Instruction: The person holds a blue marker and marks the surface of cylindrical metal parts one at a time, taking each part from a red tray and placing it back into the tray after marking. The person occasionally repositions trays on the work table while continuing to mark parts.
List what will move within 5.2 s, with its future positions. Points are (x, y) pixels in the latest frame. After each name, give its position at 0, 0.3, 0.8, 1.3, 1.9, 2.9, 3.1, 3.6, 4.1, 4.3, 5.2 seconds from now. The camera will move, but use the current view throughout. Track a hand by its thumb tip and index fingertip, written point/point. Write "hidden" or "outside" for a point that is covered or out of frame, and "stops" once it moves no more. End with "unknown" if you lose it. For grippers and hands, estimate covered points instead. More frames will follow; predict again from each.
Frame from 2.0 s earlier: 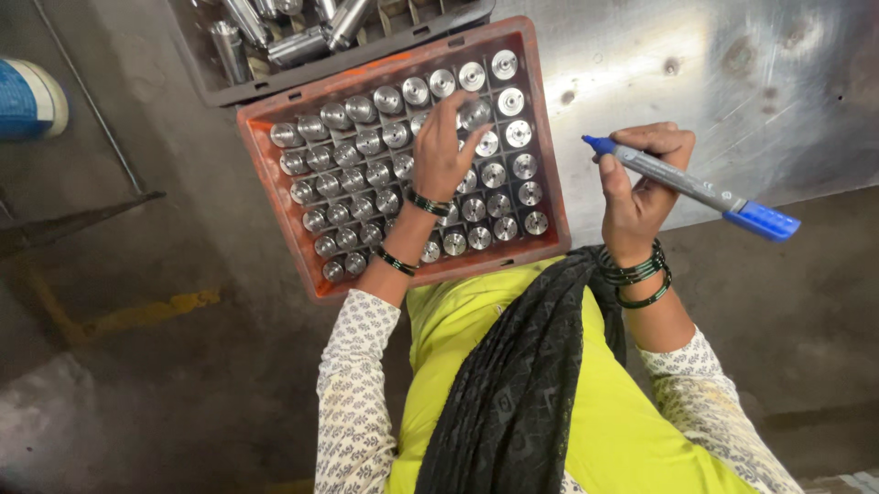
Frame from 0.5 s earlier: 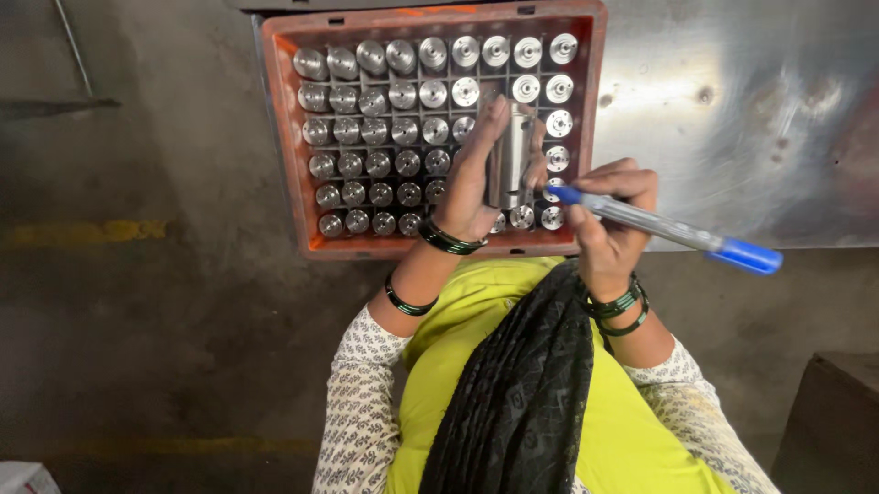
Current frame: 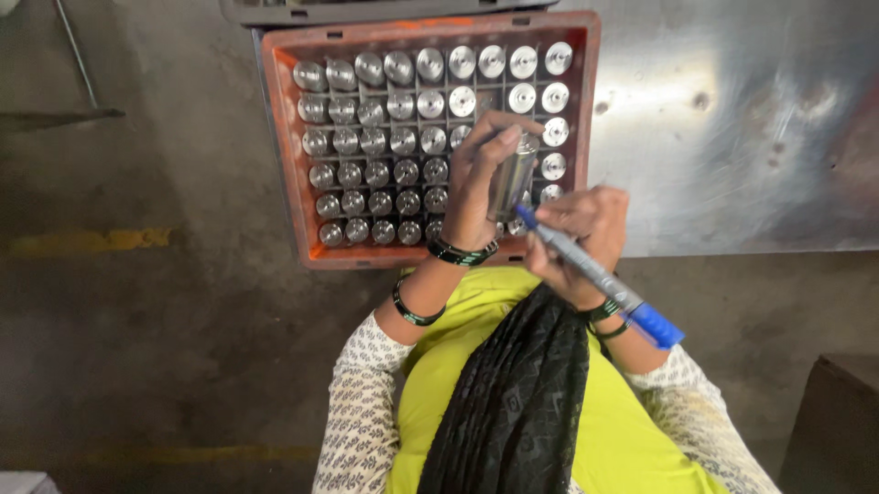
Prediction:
blue and grey marker: (599, 276) (611, 257) (605, 260) (715, 220) (717, 210) (624, 241) (590, 257) (615, 253) (663, 235) (669, 220) (663, 200)
shiny metal cylinder: (512, 176) (518, 177) (517, 160) (483, 90) (492, 99) stops
shiny metal cylinder: (461, 100) (461, 100) (461, 100) (461, 100) (461, 100) (510, 148) (509, 153) (520, 160) (472, 93) (442, 97) (462, 103)
left hand: (506, 132)/(529, 133) (505, 124)/(531, 125) (488, 115)/(519, 116) (478, 107)/(460, 83) (462, 119)/(454, 80) (500, 103)/(524, 98) (494, 115)/(518, 107) (490, 107)/(512, 114) (477, 105)/(455, 84) (451, 109)/(430, 85) (431, 106)/(420, 75)
right hand: (534, 217)/(552, 209) (542, 209)/(559, 199) (540, 214)/(561, 206) (636, 174)/(665, 163) (640, 168)/(666, 160) (548, 187)/(570, 177) (528, 196)/(547, 187) (538, 195)/(560, 186) (584, 182)/(610, 174) (593, 171)/(619, 163) (591, 165)/(616, 156)

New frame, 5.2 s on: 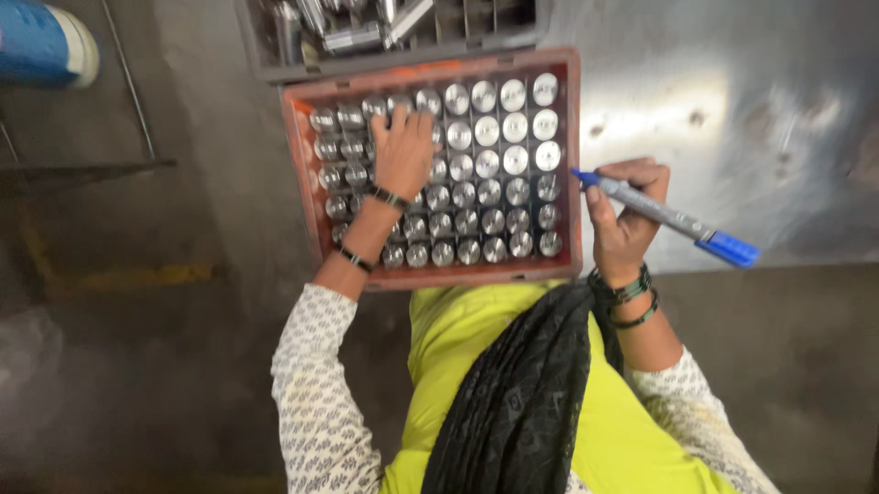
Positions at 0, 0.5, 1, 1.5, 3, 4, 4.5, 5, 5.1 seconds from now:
blue and grey marker: (663, 215) (659, 219) (598, 261) (577, 286) (763, 243) (803, 336) (820, 375) (639, 245) (592, 244)
shiny metal cylinder: (433, 134) (470, 156) (494, 190) (499, 193) (432, 138) stops
shiny metal cylinder: (404, 141) (404, 141) (404, 141) (404, 141) (404, 141) (404, 141) (397, 110) (340, 190) (347, 213)
left hand: (441, 139)/(429, 112) (451, 117)/(485, 112) (493, 166)/(507, 154) (493, 152)/(505, 146) (440, 127)/(423, 97) (454, 133)/(446, 96) (425, 106)/(408, 89) (368, 142)/(400, 117) (381, 160)/(404, 131)
right hand: (589, 185)/(614, 175) (578, 191)/(603, 179) (525, 216)/(541, 204) (521, 229)/(539, 223) (731, 198)/(732, 193) (737, 414)/(722, 417) (829, 327)/(811, 323) (578, 201)/(603, 185) (529, 220)/(545, 199)

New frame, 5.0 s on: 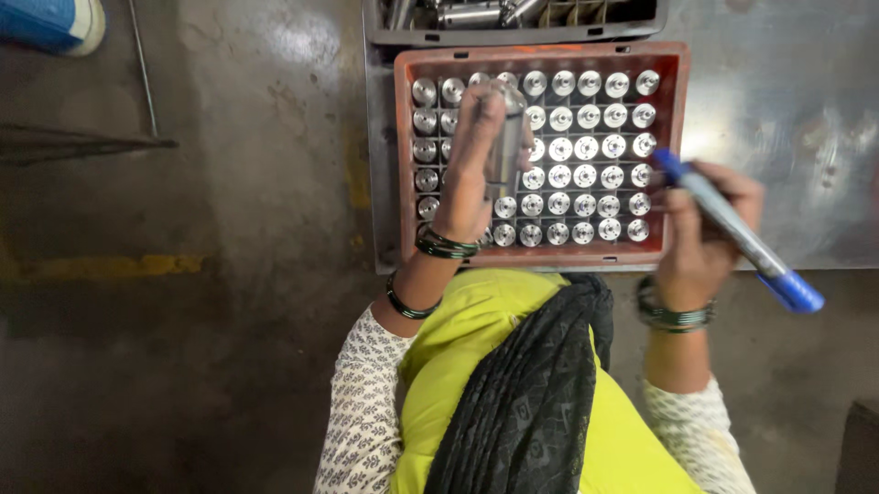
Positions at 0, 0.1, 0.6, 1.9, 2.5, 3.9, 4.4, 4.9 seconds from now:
blue and grey marker: (738, 231) (702, 225) (672, 288) (693, 264) (690, 240) (633, 271) (615, 275) (669, 248)
shiny metal cylinder: (504, 140) (509, 163) (517, 191) (501, 113) (503, 120) stops
shiny metal cylinder: (479, 123) (479, 123) (479, 123) (479, 123) (479, 123) (522, 200) (519, 196) (466, 129)
left hand: (492, 109)/(511, 93) (506, 127)/(515, 107) (539, 164)/(534, 148) (507, 132)/(489, 103) (475, 136)/(467, 102) (511, 151)/(531, 156) (503, 143)/(517, 154) (483, 137)/(467, 112)
right hand: (675, 187)/(699, 174) (636, 200)/(649, 182) (581, 228)/(604, 213) (631, 226)/(648, 221) (632, 214)/(642, 211) (562, 228)/(577, 217) (551, 230)/(567, 220) (599, 213)/(624, 206)

